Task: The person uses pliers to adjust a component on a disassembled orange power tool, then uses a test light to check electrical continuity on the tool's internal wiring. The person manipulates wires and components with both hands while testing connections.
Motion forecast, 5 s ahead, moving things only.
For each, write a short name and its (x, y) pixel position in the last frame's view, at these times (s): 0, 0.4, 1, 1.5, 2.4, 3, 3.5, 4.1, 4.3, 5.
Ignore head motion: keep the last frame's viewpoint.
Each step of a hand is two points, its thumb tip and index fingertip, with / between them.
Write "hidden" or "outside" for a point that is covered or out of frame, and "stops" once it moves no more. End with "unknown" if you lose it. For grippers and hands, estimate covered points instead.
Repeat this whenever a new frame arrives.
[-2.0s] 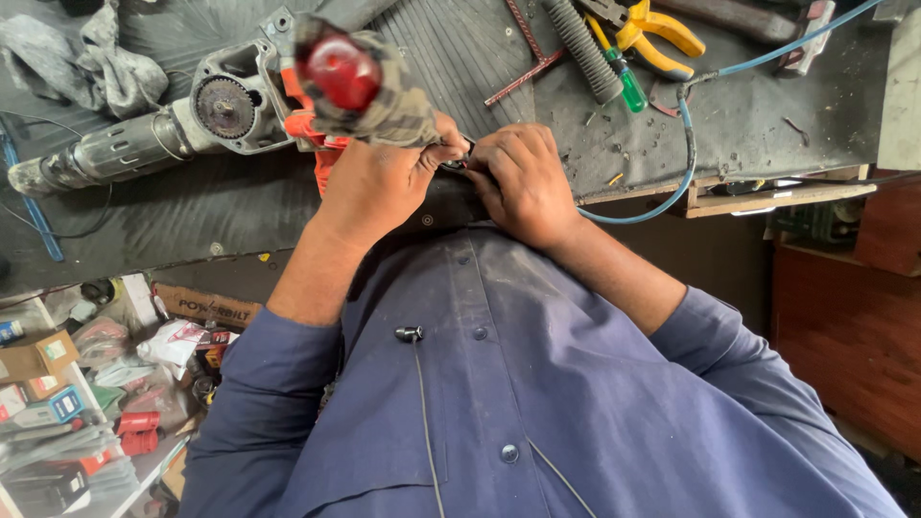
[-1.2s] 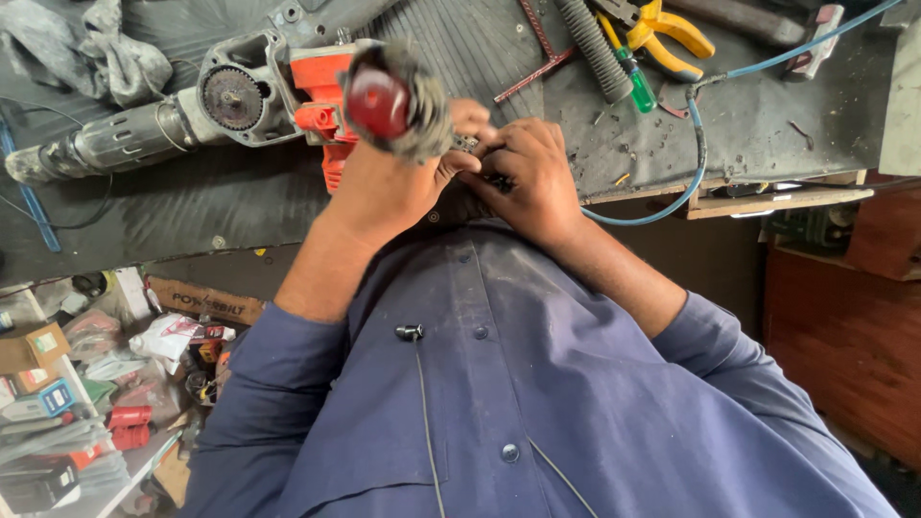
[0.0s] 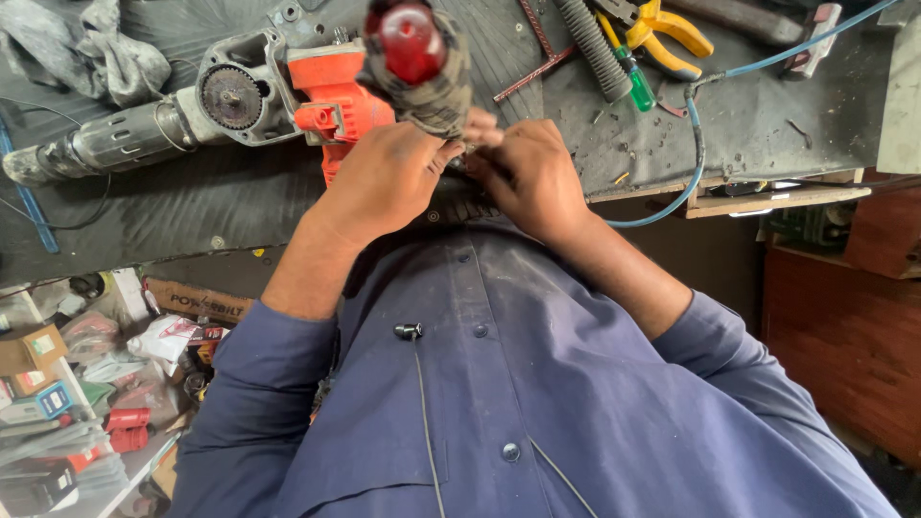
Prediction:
long screwdriver with cloth-wrapped red handle: (426, 83) (399, 112) (393, 130) (430, 144) (348, 115) (337, 137) (349, 108) (339, 91) (344, 91) (332, 93)
black tool handle with switch assembly: (472, 167) (486, 171) (484, 168) (481, 198) (461, 175) (464, 169) stops
left hand: (465, 150)/(473, 134) (479, 163)/(454, 142) (450, 158)/(465, 132) (454, 169)/(463, 143) (443, 162)/(433, 151) (439, 148)/(433, 135) (445, 135)/(437, 124) (446, 130)/(431, 126) (447, 128)/(426, 125) (447, 126)/(425, 132)
right hand: (470, 169)/(480, 155) (471, 169)/(476, 151) (470, 172)/(477, 152) (473, 177)/(472, 143) (470, 167)/(472, 146) (478, 163)/(481, 148) (486, 155)/(476, 142) (474, 147)/(470, 139) stops

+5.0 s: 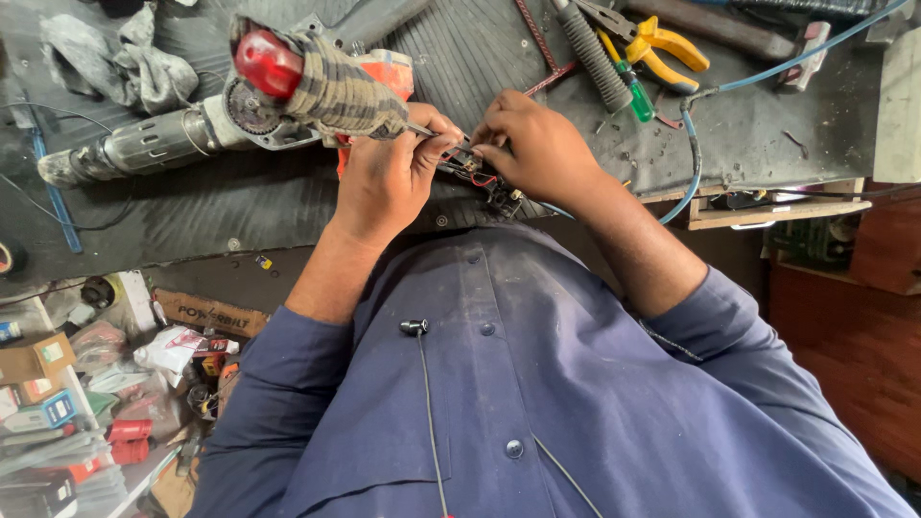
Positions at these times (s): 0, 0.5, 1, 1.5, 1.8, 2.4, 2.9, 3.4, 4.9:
long screwdriver with cloth-wrapped red handle: (348, 98) (369, 121) (397, 122) (532, 107) (507, 102) (535, 111) (503, 78) (375, 71) (464, 130)
left hand: (455, 130)/(434, 135) (462, 141)/(449, 135) (471, 146)/(460, 140) (494, 146)/(488, 118) (510, 152)/(499, 125) (512, 140)/(488, 115) (510, 131)/(499, 108) (441, 104)/(432, 106) (449, 134)/(451, 121)
right hand: (478, 154)/(481, 147) (487, 163)/(476, 146) (487, 164)/(477, 145) (482, 158)/(488, 133) (477, 151)/(481, 138) (480, 153)/(483, 134) (488, 152)/(486, 134) (466, 175)/(465, 137) (471, 90)/(455, 134)

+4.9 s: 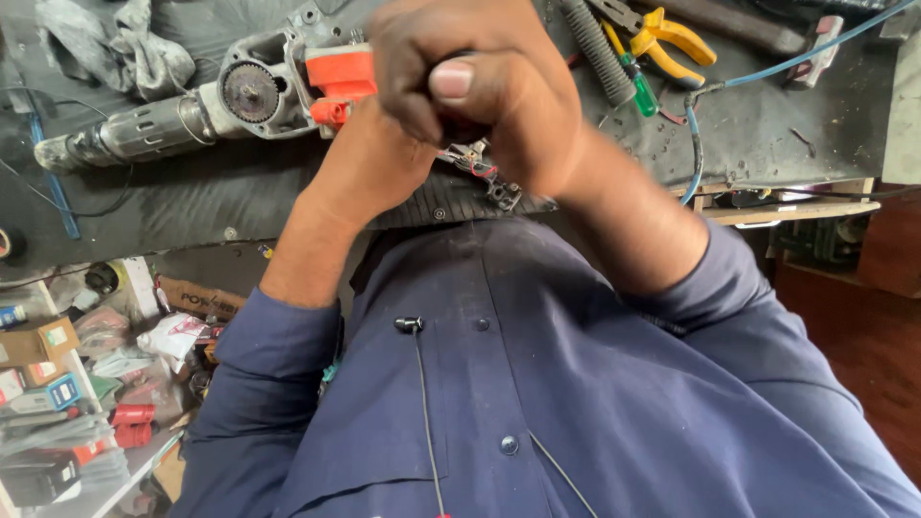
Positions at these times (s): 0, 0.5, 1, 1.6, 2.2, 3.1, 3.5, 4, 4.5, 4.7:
long screwdriver with cloth-wrapped red handle: (458, 122) (448, 98) (223, 95) (427, 141) (275, 129) (555, 58) (571, 58) (592, 59) stops
orange motor housing: (343, 86) (343, 86) (343, 86) (362, 112) (371, 117) stops
black tool handle with switch assembly: (473, 165) (473, 165) (443, 142) (460, 153) (455, 133) (488, 147) (487, 149) (465, 128) (462, 155) (455, 164)
red lead wire: (478, 168) (478, 168) (424, 152) (441, 174) (417, 144) (466, 161) (459, 158) (435, 150) (412, 159) (414, 157)
left hand: (446, 126)/(447, 112) (483, 117)/(443, 100) (306, 47)/(342, 92) (426, 177)/(421, 169) (327, 152)/(347, 157) (513, 52)/(525, 35) unknown
right hand: (452, 79)/(444, 126) (510, 77)/(493, 29) (458, 156)/(456, 143) (456, 187)/(444, 110) (467, 163)/(465, 131) (493, 177)/(491, 162) (484, 177)/(484, 161) (475, 164)/(477, 152) (481, 185)/(479, 178) (477, 180)/(472, 172)

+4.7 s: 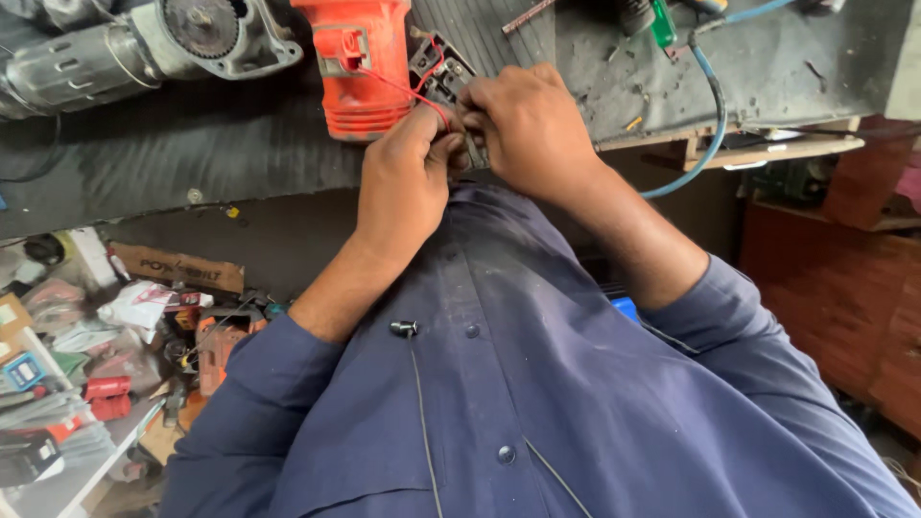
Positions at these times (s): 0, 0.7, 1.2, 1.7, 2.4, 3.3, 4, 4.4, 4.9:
black tool handle with switch assembly: (458, 101) (472, 97) (489, 95) (490, 96) (474, 87) stops
red lead wire: (410, 92) (430, 90) (438, 100) (449, 113) (417, 94) (431, 110) (444, 105) (414, 82) (413, 81)
left hand: (458, 135)/(451, 130) (476, 129)/(490, 95) (481, 124)/(471, 128) (487, 150)/(483, 155) (463, 113)/(467, 111) (466, 131)/(455, 136) (481, 151)/(476, 148) (465, 124)/(449, 94) (471, 105)/(479, 50)
right hand: (479, 120)/(474, 109) (495, 129)/(498, 111) (498, 127)/(501, 115) (499, 136)/(501, 120) (487, 114)/(489, 102) (477, 133)/(472, 114) (488, 139)/(475, 98) (479, 105)/(466, 84) (469, 84)/(490, 63)

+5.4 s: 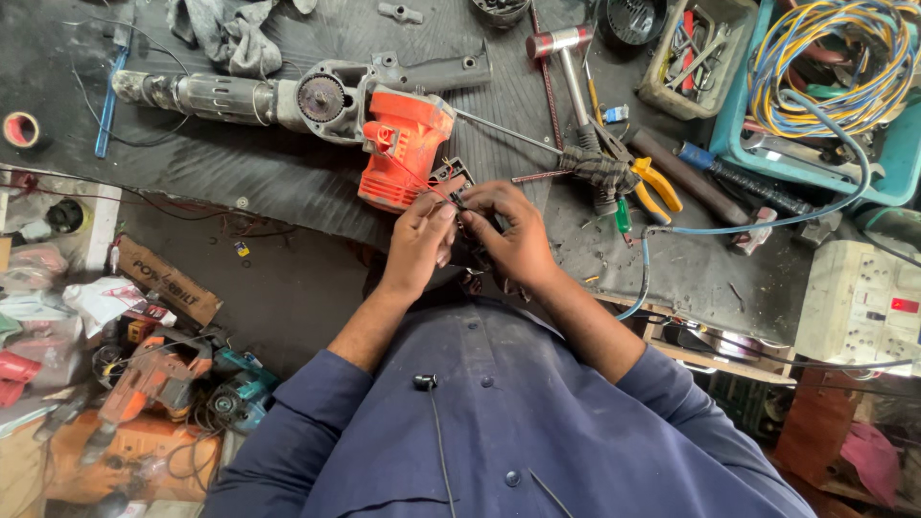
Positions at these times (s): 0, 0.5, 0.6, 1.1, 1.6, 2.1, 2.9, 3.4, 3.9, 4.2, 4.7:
red lead wire: (426, 184) (430, 185) (431, 180) (438, 195) (436, 209) (434, 187) (432, 206) (440, 215) (447, 182) (454, 181) (440, 193)
short black wire with small component: hidden hidden hidden hidden (458, 245) (454, 238) (447, 227) (449, 257) hidden hidden hidden
left hand: (454, 201)/(467, 179) (459, 194)/(466, 173) (458, 199)/(465, 165) (466, 214)/(468, 206) (451, 249)/(452, 259) (449, 227)/(454, 192) (448, 229)/(448, 227) (450, 266)/(456, 276) (455, 222)/(466, 194) (465, 215)/(478, 181) (473, 230)/(476, 221)
right hand: (464, 215)/(468, 202) (469, 187)/(473, 185) (469, 190)/(487, 179) (468, 215)/(469, 198) (459, 233)/(460, 219) (473, 203)/(492, 178) (462, 228)/(464, 213) (463, 241)/(463, 227) (482, 199)/(501, 190) (484, 193)/(491, 188) (490, 209)/(494, 195)

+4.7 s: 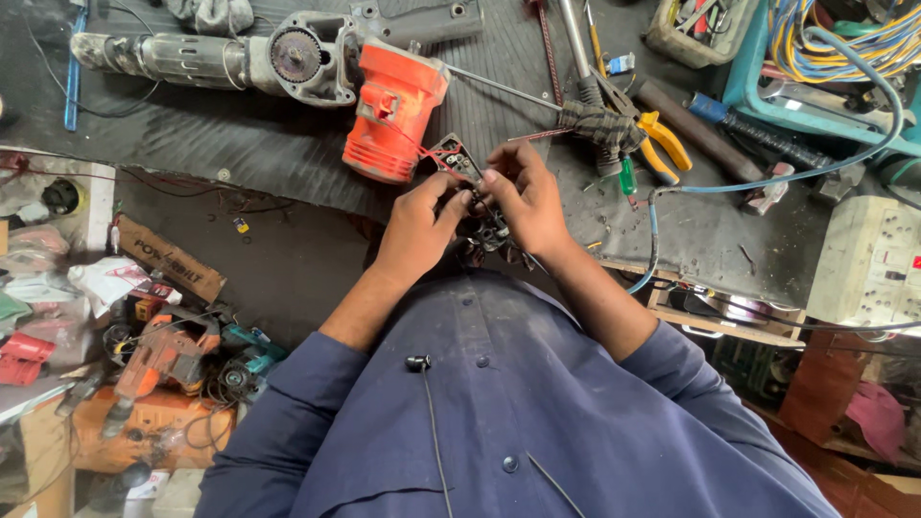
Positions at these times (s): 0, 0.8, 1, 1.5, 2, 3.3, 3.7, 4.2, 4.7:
black tool handle with switch assembly: (469, 184) (471, 235) (471, 235) (471, 235) (471, 235) (471, 235) (455, 188) stops
red lead wire: (430, 154) (428, 151) (432, 154) (437, 165) (444, 208) (429, 178) (433, 201) stops
short black wire with small component: hidden (454, 213) (459, 224) (458, 251) (454, 250) (457, 219) (441, 245) (429, 291) (402, 279)
left hand: (467, 194)/(470, 184) (463, 240)/(447, 243) (468, 258)/(452, 260) (464, 285)/(448, 285) (445, 261)/(444, 245) (454, 226)/(450, 189) (442, 247)/(433, 236) (432, 274)/(433, 284) (409, 264)/(410, 277)
right hand: (485, 170)/(489, 156) (430, 157)/(435, 156) (431, 156)/(434, 154) (435, 161)/(438, 155) (465, 247)/(463, 230) (457, 210)/(471, 201) (448, 239)/(437, 212) stops

